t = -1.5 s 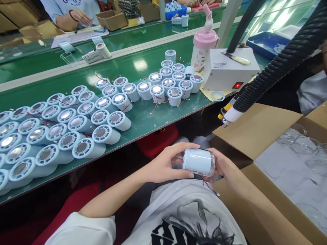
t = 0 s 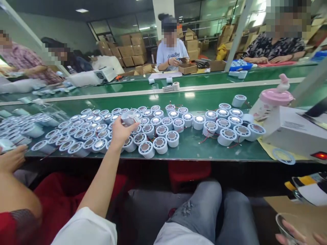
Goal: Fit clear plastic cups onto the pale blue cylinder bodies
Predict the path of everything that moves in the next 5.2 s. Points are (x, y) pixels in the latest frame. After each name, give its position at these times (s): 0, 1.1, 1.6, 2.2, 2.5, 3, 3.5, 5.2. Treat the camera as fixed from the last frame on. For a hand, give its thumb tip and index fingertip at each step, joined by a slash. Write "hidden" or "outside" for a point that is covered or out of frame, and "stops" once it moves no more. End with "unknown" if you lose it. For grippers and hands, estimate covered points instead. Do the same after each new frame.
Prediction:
pale blue cylinder body: hidden (206, 184) (227, 196) (235, 204) (239, 211) (241, 215) stops
clear plastic cup: hidden (242, 210) (241, 209) (245, 213) (248, 219) (251, 222) (249, 223) (243, 220)
left hand: (140, 122)/(132, 118) (210, 168)/(211, 176) (235, 224)/(240, 191) (241, 222)/(246, 191) (240, 236)/(252, 194) (239, 237)/(253, 197) (238, 238)/(253, 200) (236, 228)/(248, 202)

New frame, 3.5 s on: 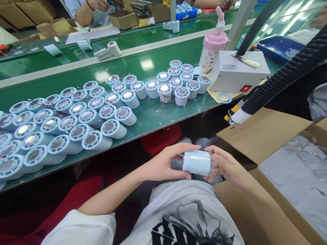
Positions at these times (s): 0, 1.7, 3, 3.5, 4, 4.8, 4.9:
pale blue cylinder body: (197, 163) (197, 163) (172, 53) stops
pale blue cylinder body: (125, 116) (125, 116) (121, 120) (158, 133) (187, 150) (191, 151) (193, 153)
clear plastic cup: (203, 164) (199, 164) (172, 54) stops
left hand: (194, 182)/(201, 148) (192, 175)/(199, 150) (132, 103)/(115, 110) (158, 126)/(159, 126) (195, 153)/(195, 145) (194, 161)/(196, 140) (194, 165)/(198, 140)
right hand: (209, 154)/(203, 155) (202, 177)/(197, 152) unknown

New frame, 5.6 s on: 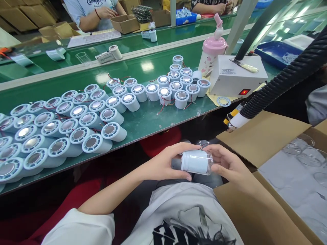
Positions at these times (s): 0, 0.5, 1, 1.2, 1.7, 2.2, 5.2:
pale blue cylinder body: (195, 162) (195, 164) (197, 165) (197, 161) (200, 164) (203, 166) (161, 59)
clear plastic cup: (201, 163) (202, 165) (203, 167) (202, 162) (203, 164) (205, 166) (161, 61)
left hand: (194, 184)/(202, 148) (193, 186)/(202, 151) (193, 185)/(204, 154) (196, 179)/(199, 149) (196, 182)/(203, 148) (195, 184)/(204, 150) (145, 129)/(147, 121)
right hand: (208, 165)/(203, 152) (208, 154)/(202, 156) (208, 148)/(200, 168) (211, 151)/(202, 157) (208, 176)/(205, 152) (210, 176)/(205, 153) (260, 152)/(234, 153)

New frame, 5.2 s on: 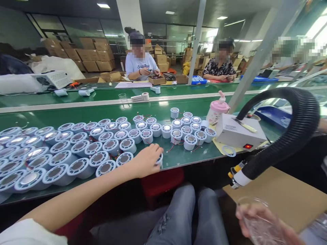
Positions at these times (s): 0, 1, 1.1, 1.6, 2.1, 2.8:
pale blue cylinder body: (158, 160) (203, 204) (204, 205) (206, 205) (206, 214) (206, 218)
clear plastic cup: (260, 221) (217, 214) (216, 218) (213, 211) (213, 220) (214, 222)
left hand: (157, 163)/(160, 155) (208, 222)/(209, 199) (208, 233)/(211, 199) (205, 225)/(210, 192) (203, 244)/(213, 198) outside/(214, 202)
right hand: (279, 224)/(248, 217) (211, 215)/(214, 227) (215, 210)/(217, 227) (218, 220)/(216, 207) (218, 235)/(215, 209) (221, 215)/(214, 210)

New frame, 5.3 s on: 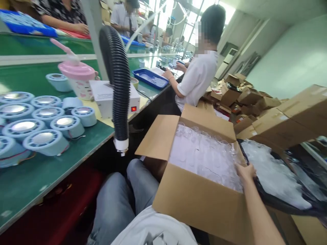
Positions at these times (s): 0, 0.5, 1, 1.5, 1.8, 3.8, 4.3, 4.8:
clear plastic cup: hidden hidden (139, 200) (117, 213) (106, 233) hidden hidden outside

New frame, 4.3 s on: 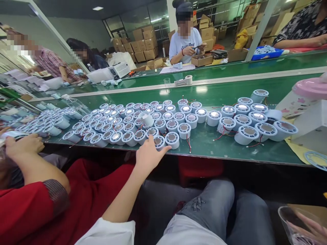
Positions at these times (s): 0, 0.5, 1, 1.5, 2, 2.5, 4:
pale blue cylinder body: (159, 143) (168, 169) (230, 193) (247, 199) (252, 206) (257, 211) (263, 215)
clear plastic cup: hidden (254, 228) (247, 208) (259, 209) (264, 216) (271, 222) (270, 221)
left hand: (167, 145)/(154, 139) (167, 155)/(172, 162) (242, 218)/(240, 189) (251, 222)/(254, 188) (250, 234)/(264, 193) (251, 239)/(272, 198) (260, 240)/(270, 198)

